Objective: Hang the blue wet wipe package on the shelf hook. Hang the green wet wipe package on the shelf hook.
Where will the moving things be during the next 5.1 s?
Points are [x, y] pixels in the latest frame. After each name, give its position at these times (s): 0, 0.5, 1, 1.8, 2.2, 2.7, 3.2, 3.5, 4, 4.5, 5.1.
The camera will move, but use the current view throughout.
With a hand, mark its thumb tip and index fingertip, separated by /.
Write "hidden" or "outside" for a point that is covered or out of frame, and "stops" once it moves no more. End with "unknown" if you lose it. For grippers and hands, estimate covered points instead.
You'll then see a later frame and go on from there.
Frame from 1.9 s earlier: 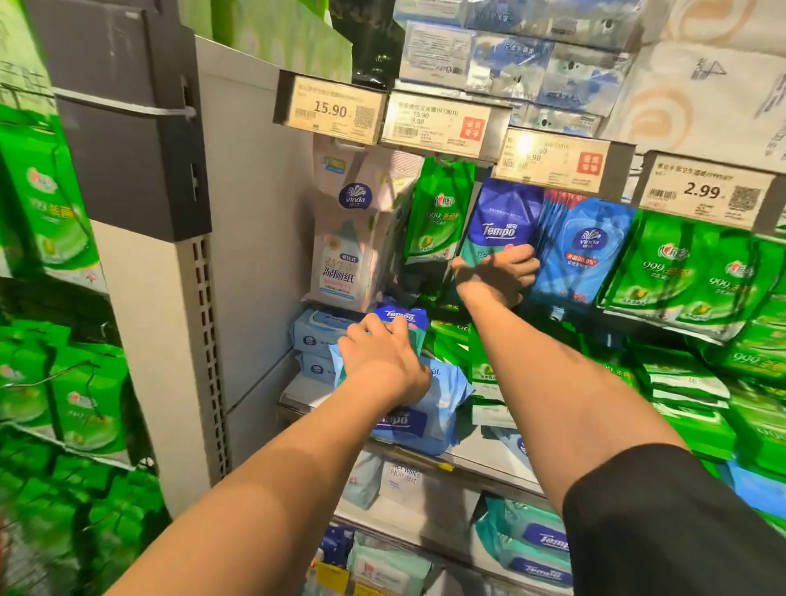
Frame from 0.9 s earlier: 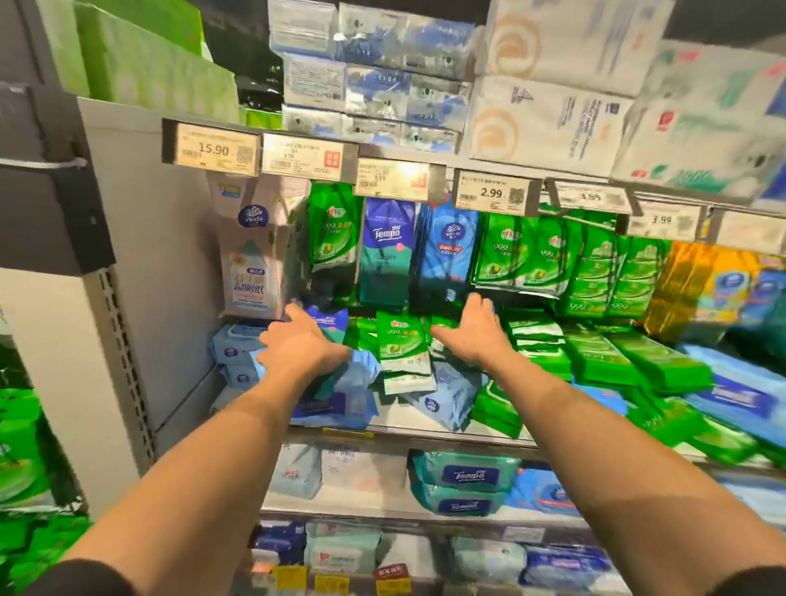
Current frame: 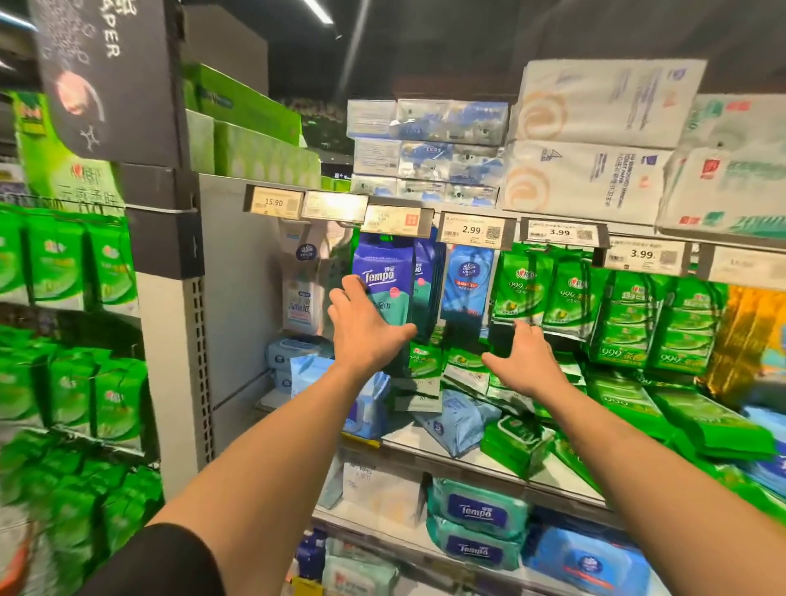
blue and teal Tempo wet wipe pack: [383, 292] [394, 289] [394, 282] [389, 280] [398, 283] [405, 278] [405, 280] stops
left hand: [414, 327]/[367, 292] [419, 316]/[381, 280] [417, 312]/[388, 265] [410, 307]/[377, 264] [419, 310]/[388, 260] [425, 308]/[393, 267] [426, 312]/[395, 269] [429, 333]/[391, 283] [457, 367]/[450, 341] [498, 367]/[460, 341] [486, 376]/[447, 345]
right hand: [481, 355]/[515, 329] [500, 373]/[532, 354] [491, 373]/[523, 355] [484, 379]/[516, 361] [491, 386]/[524, 369] [501, 380]/[534, 364] [506, 397]/[538, 378] [506, 408]/[534, 386] [546, 381]/[585, 370] [517, 353]/[555, 361] [524, 373]/[564, 359]

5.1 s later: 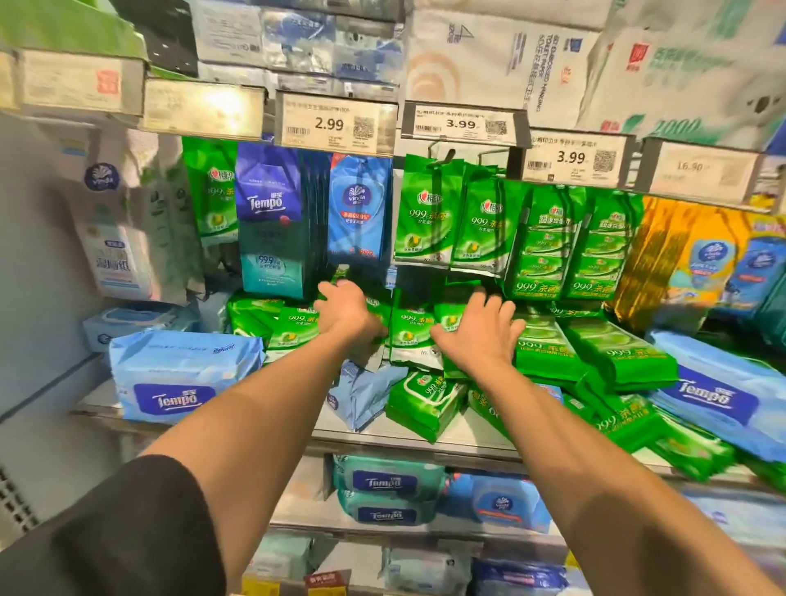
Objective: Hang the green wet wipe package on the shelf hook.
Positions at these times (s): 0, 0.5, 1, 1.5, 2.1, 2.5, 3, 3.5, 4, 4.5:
green wet wipe pack: [366, 313] [393, 312] [432, 238] [441, 222] [432, 222] stops
green wet wipe pack: [457, 320] [487, 332] [497, 337] [496, 336] [493, 335] [498, 332] [496, 332] [543, 268] [536, 250] [514, 239]
left hand: [389, 330]/[342, 296] [410, 322]/[378, 277] [457, 258]/[414, 208] [471, 239]/[444, 222] [437, 234]/[420, 238] [448, 220]/[387, 196] [444, 229]/[401, 239] [421, 359]/[390, 357] [439, 349]/[386, 322] [435, 340]/[387, 315]
right hand: [433, 322]/[477, 299] [462, 349]/[513, 311] [469, 355]/[525, 319] [465, 354]/[520, 317] [466, 354]/[519, 316] [471, 350]/[522, 311] [473, 350]/[524, 304] [498, 294]/[575, 240] [494, 271]/[567, 210] [473, 265]/[541, 240]

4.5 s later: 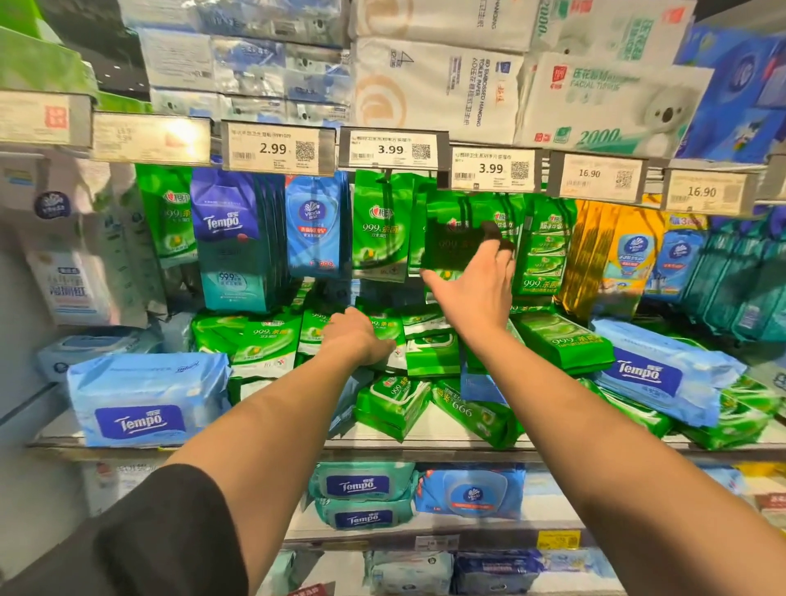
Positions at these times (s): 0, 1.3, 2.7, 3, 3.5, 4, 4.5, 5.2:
green wet wipe pack: [457, 243] [437, 233] stops
green wet wipe pack: [322, 332] [340, 339] [377, 235] [382, 236] [388, 237] [384, 232] [380, 223] [379, 223]
green wet wipe pack: hidden [420, 323] [425, 343] [426, 344] [425, 344] [427, 343] [423, 341] [434, 323]
left hand: [398, 343]/[352, 323] [389, 357]/[339, 325] [410, 258]/[352, 212] [413, 262]/[357, 212] [418, 268]/[365, 213] [412, 264]/[357, 220] [411, 251]/[369, 193] [413, 267]/[367, 201]
right hand: [424, 270]/[483, 243] [391, 321]/[428, 312] [404, 374]/[436, 329] [403, 374]/[437, 329] [401, 375]/[436, 331] [401, 374]/[434, 328] [403, 374]/[435, 327] [407, 344]/[450, 309]

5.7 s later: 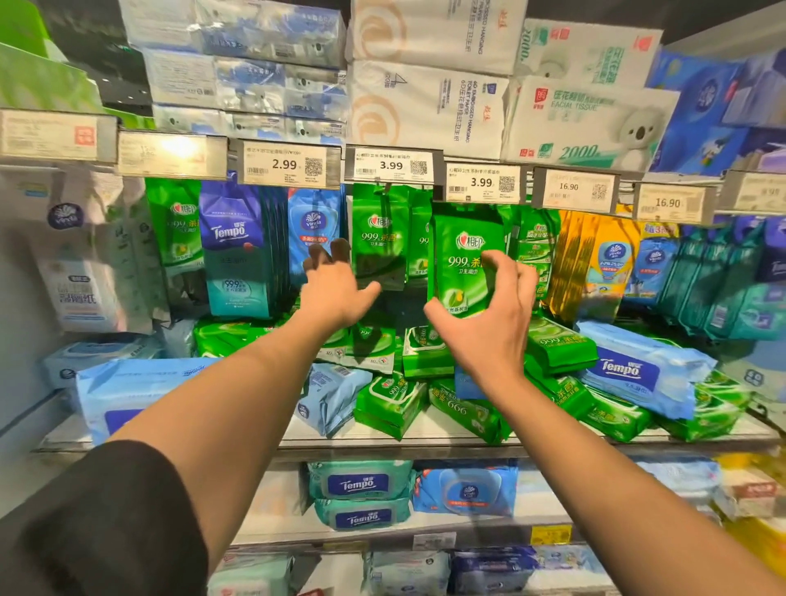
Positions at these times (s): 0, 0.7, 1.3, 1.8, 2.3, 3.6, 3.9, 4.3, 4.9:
green wet wipe pack: [469, 264] [459, 259] [433, 243] stops
green wet wipe pack: hidden hidden [269, 342] [269, 342] [269, 342] [276, 320] [286, 315] [327, 280] [381, 241]
green wet wipe pack: [365, 344] [365, 344] [365, 344] [365, 344] [365, 344] [333, 342] [338, 350] [376, 348] [439, 336]
left hand: [375, 283]/[336, 273] [372, 308]/[334, 267] [366, 326]/[333, 278] [366, 333]/[335, 299] [400, 350]/[361, 315] [297, 332]/[252, 300] [308, 329]/[262, 295] [352, 307]/[306, 268] [416, 266]/[363, 226]
right hand: [433, 301]/[480, 255] [422, 296]/[470, 249] [423, 276]/[449, 272] [431, 285]/[448, 271] [430, 326]/[448, 309] [306, 337]/[337, 326] [309, 348]/[338, 331] [353, 344]/[384, 313] [407, 337]/[459, 303]

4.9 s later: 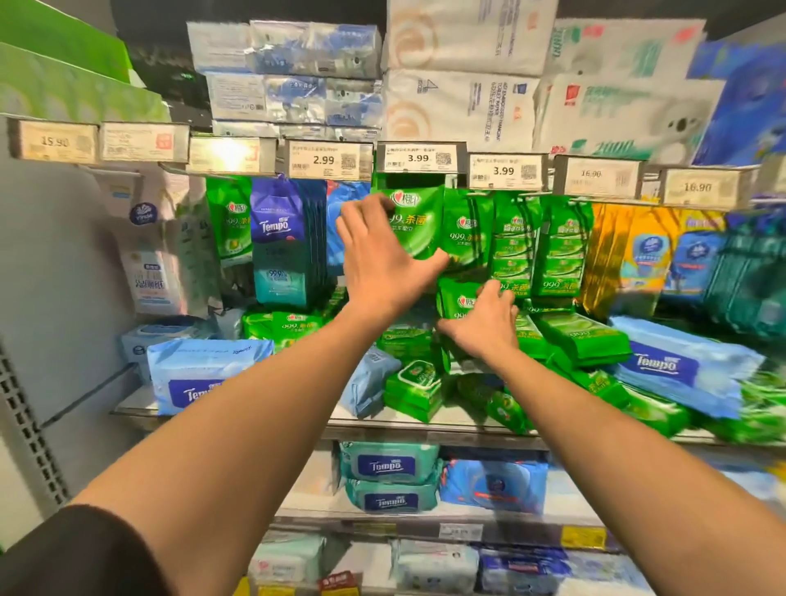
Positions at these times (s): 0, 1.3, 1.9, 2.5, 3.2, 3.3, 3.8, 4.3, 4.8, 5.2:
green wet wipe pack: [464, 322] [484, 298] [484, 275] [493, 242] [472, 237] [468, 237] stops
green wet wipe pack: hidden [282, 326] [282, 326] [282, 326] [282, 326] [282, 326] [282, 326] [303, 338] [295, 327] [306, 328]
green wet wipe pack: hidden hidden hidden hidden hidden hidden hidden hidden [329, 356] [349, 333]
left hand: [440, 250]/[391, 213] [429, 255]/[396, 267] [434, 275]/[378, 260] [426, 303]/[375, 252] [394, 307]/[349, 255] [389, 309]/[345, 257] [344, 316]/[318, 285] [335, 337]/[282, 309] [326, 332]/[284, 308] [333, 338]/[294, 313]
right hand: [433, 323]/[485, 292] [458, 306]/[499, 273] [453, 282]/[501, 250] [459, 242]/[513, 210] [450, 247]/[485, 235] [457, 252]/[490, 238] [449, 261]/[475, 250] [360, 338]/[377, 327] [326, 351]/[337, 338] [340, 329]/[355, 312]

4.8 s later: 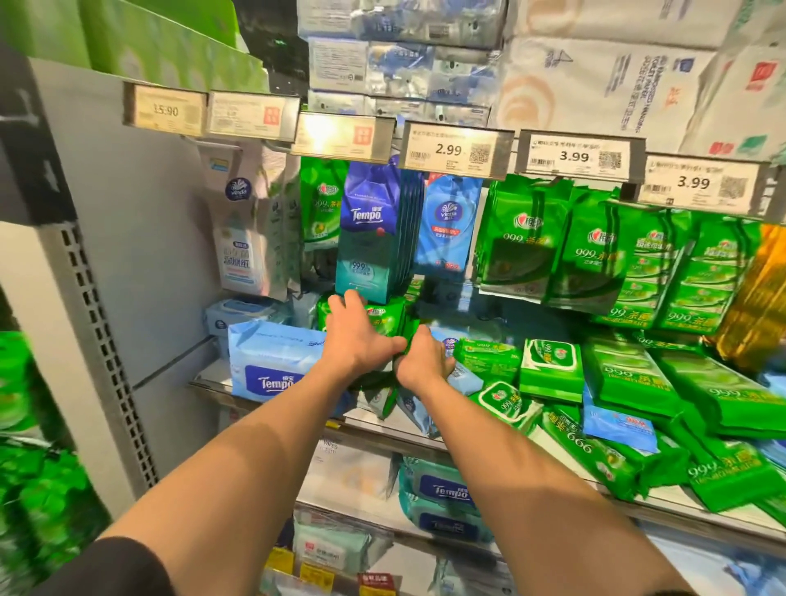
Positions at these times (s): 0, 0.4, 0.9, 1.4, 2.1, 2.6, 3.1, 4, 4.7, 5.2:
green wet wipe pack: [375, 329] [387, 334] [487, 343] [620, 355] [575, 254] [557, 248] [544, 248] [519, 236] [526, 242] [526, 242]
green wet wipe pack: [403, 362] [431, 343] [534, 393] [693, 437] [663, 328] [638, 321] [626, 331] [625, 331] [636, 273] [612, 274]
left hand: [406, 340]/[364, 306] [415, 349]/[376, 315] [519, 375]/[470, 325] [651, 403]/[601, 334] [604, 281]/[567, 242] [578, 278]/[545, 244] [569, 280]/[534, 248] [539, 270]/[504, 272] [535, 281]/[475, 261] [535, 278]/[479, 255]
right hand: [400, 357]/[413, 343] [422, 338]/[439, 321] [537, 387]/[547, 356] [707, 410]/[775, 401] [677, 300]/[726, 277] [648, 302]/[698, 278] [633, 314]/[682, 291] [633, 314]/[676, 291] [651, 250]/[709, 223] [618, 267]/[641, 269]

